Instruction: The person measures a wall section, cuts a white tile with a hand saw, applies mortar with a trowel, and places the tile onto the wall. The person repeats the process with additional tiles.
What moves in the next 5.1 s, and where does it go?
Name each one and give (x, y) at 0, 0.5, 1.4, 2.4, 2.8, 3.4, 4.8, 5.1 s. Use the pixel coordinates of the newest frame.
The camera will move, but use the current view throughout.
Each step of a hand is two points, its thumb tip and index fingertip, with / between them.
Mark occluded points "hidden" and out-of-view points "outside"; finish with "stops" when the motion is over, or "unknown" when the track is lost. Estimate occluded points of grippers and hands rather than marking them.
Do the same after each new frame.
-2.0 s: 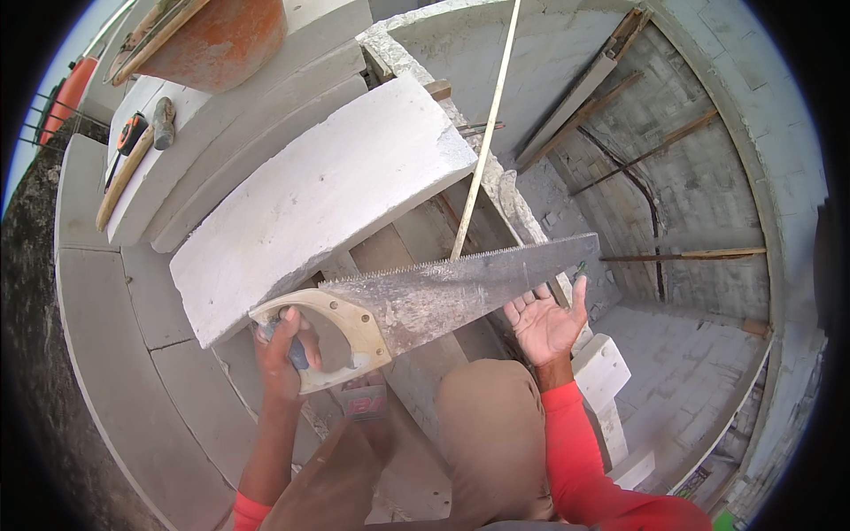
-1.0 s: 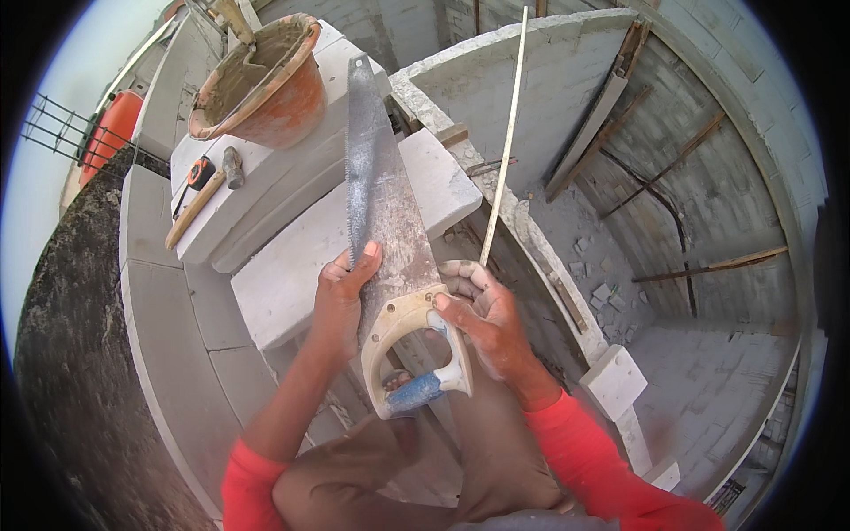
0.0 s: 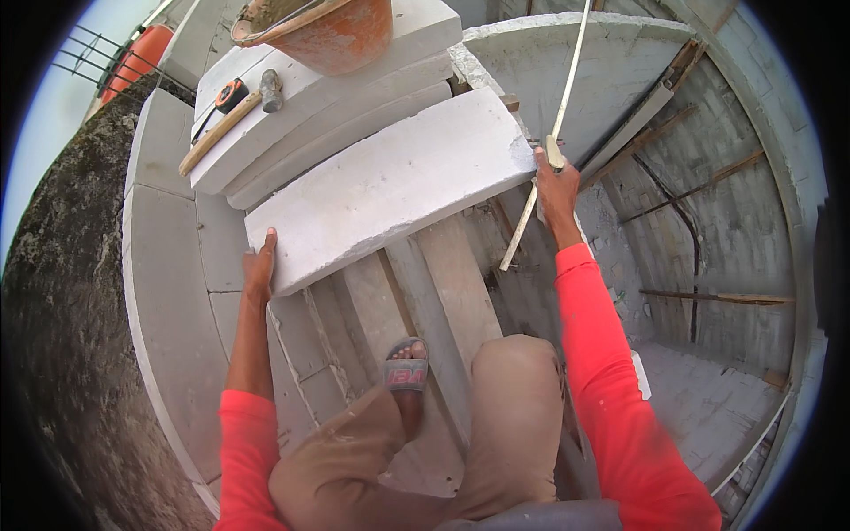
hand saw with wooden and blue handle: (554, 157) (596, 156) (571, 223) (562, 244) (557, 222) (520, 135) (519, 124) (536, 166)
long white concrete block: (392, 183) (428, 175) (438, 172) (442, 166) (438, 165) (424, 170) (420, 172) (422, 165)
left hand: (275, 230)/(262, 247) (304, 199)/(280, 220) (479, 101)/(456, 97) (482, 103)/(455, 104) (482, 104)/(457, 104) (485, 103)/(462, 105) (485, 110)/(462, 100) (456, 123)/(421, 109)
right hand: (536, 147)/(539, 155) (582, 149)/(581, 153) (582, 289)/(594, 260) (565, 289)/(578, 258) (561, 262)/(573, 231) (532, 188)/(531, 184) (529, 164)/(528, 173) (556, 223)/(554, 214)

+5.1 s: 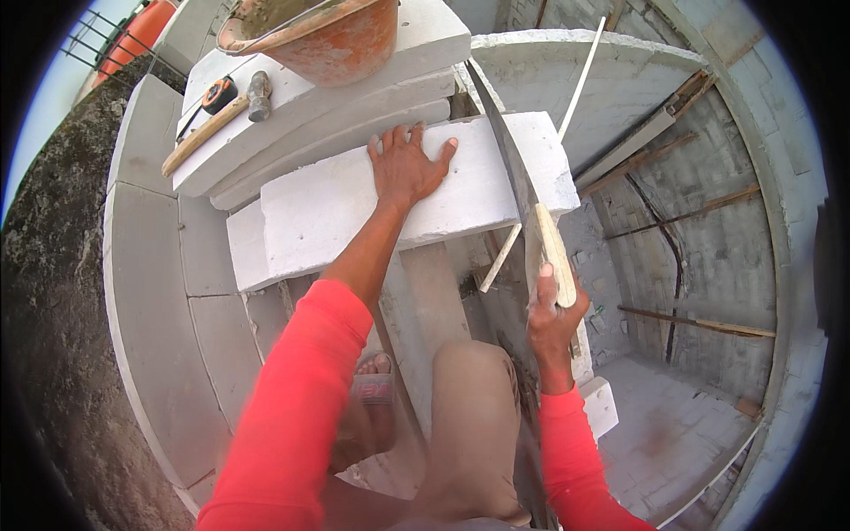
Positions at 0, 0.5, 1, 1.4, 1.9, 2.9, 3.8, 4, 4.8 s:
hand saw with wooden and blue handle: (530, 206) (527, 190) (532, 196) (530, 188) (534, 224) (542, 292) (536, 317) (516, 204) (528, 293)
long white concrete block: (412, 189) (410, 197) (412, 200) (409, 196) (413, 193) (421, 185) (424, 187) (427, 186) (432, 179)
right hand: (542, 269)/(541, 256) (546, 236)/(545, 229) (551, 222)/(547, 224) (546, 226)/(547, 221) (558, 283)/(560, 260) (556, 366)/(560, 339) (542, 389)/(548, 354) (523, 285)/(526, 266) (534, 368)/(541, 338)

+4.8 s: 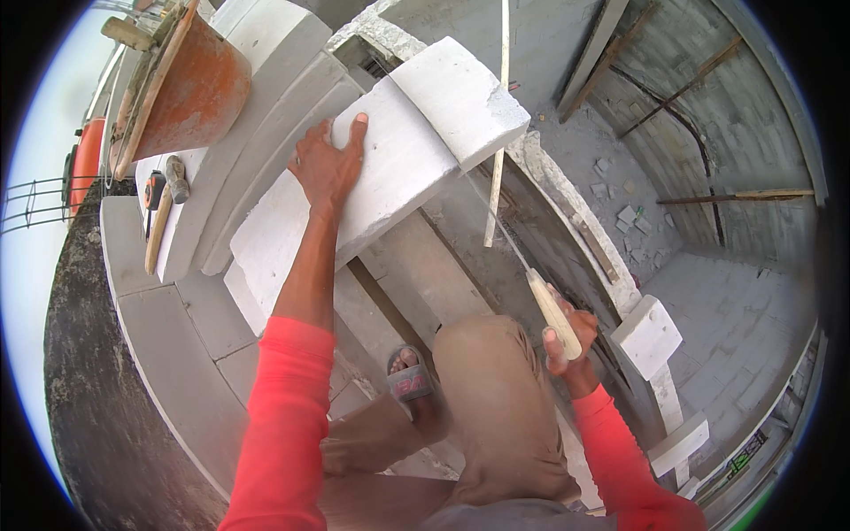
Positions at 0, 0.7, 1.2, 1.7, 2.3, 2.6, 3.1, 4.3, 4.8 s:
hand saw with wooden and blue handle: (511, 243) (491, 209) (499, 207) (508, 208) (429, 116) (394, 72) (374, 64) (381, 53) (475, 161)
long white concrete block: (372, 162) (365, 168) (362, 165) (360, 176) (356, 180) (355, 189) (353, 187) (363, 175) (368, 173)
left hand: (364, 121)/(325, 124) (365, 118)/(327, 124) (365, 117)/(331, 124) (371, 120)/(337, 125) (370, 115)/(336, 118) (370, 114)/(336, 117) (368, 113)/(334, 116) (368, 117)/(332, 119) (388, 96)/(366, 88)
right hand: (543, 327)/(546, 287) (526, 295)/(530, 266) (540, 297)/(539, 276) (566, 281)/(559, 253) (450, 129)/(477, 157) (392, 48)/(402, 64) (369, 47)/(386, 49) (369, 67)/(405, 88) (507, 229)/(504, 229)

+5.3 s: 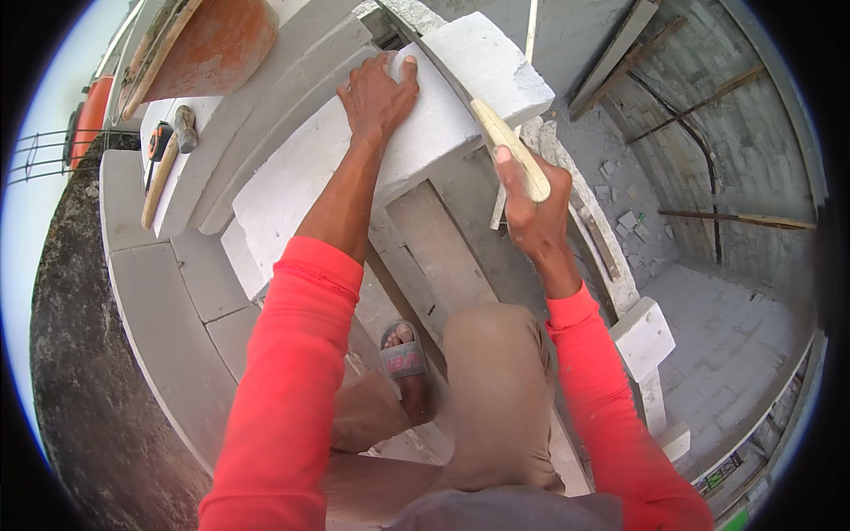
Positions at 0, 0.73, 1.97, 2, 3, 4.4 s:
hand saw with wooden and blue handle: (478, 109) (533, 247) (533, 247) (533, 247) (514, 180) (494, 137)
right hand: (506, 174)/(500, 170) (556, 317)/(558, 276) (543, 287)/(543, 250) (549, 304)/(548, 264) (547, 253)/(546, 234) (519, 222)/(521, 202)

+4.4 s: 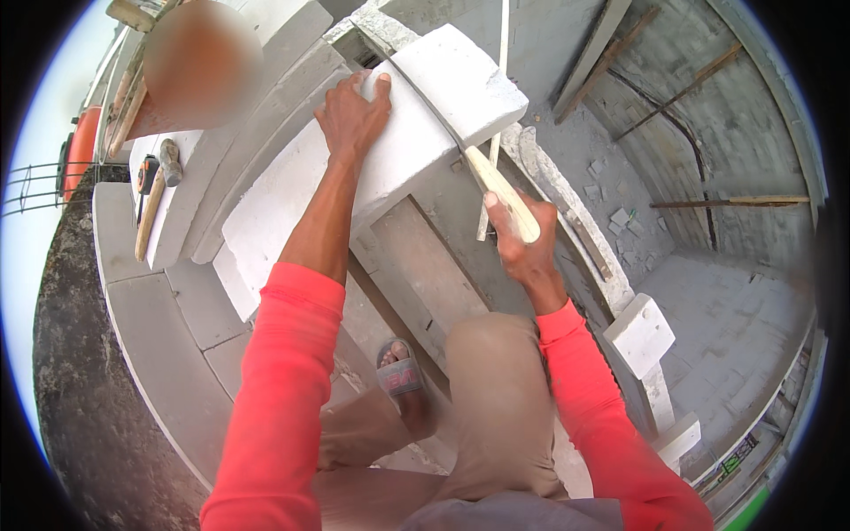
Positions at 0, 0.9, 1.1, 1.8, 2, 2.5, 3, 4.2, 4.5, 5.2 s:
hand saw with wooden and blue handle: (467, 150) (488, 191) (520, 245) (460, 129) (540, 260) (548, 251) (483, 153) (461, 174) (455, 148) (462, 157)
long white concrete block: (372, 149) (377, 146) (377, 145) (364, 143) (363, 144) (369, 151) (361, 160) (361, 165) (353, 167) (390, 171)
left hand: (384, 78)/(362, 72) (383, 79)/(359, 75) (384, 79)/(358, 75) (385, 75)/(364, 71) (385, 81)/(364, 77) (387, 85)/(363, 82) (380, 84)/(359, 82) (368, 93)/(353, 90) (355, 76)/(336, 66) (435, 26)/(410, 28)
right hand: (499, 233)/(501, 212) (517, 265)/(520, 238) (543, 315)/(548, 282) (476, 175)/(498, 208) (581, 365)/(588, 322) (594, 329)/(595, 329) (515, 195)/(526, 228) (476, 238)/(482, 248) (472, 193)/(488, 218) (484, 204)/(483, 206)

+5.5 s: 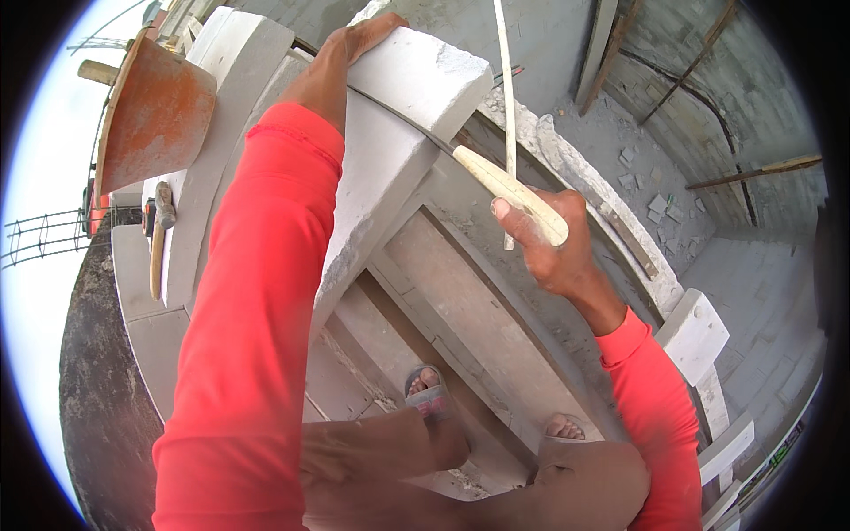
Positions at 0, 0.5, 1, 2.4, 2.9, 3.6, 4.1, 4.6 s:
hand saw with wooden and blue handle: (460, 154) (554, 255) (695, 346) (677, 316) (419, 341) (320, 329) (326, 323) (326, 323)
small white block offcut: (418, 77) (451, 74) (599, 140) (708, 345) stops
left hand: (412, 26)/(408, 40) (430, 13)/(396, 20) (557, 61)/(518, 81) (543, 275)/(510, 264) (231, 270)/(253, 259) (307, 375)/(312, 366) (259, 497)/(287, 489) (152, 185)/(191, 188)
right hand: (497, 189)/(504, 206) (578, 317)/(579, 291) (690, 423)/(667, 421) (713, 398)/(692, 385) (481, 272)/(490, 311) (658, 405)/(673, 385) unknown

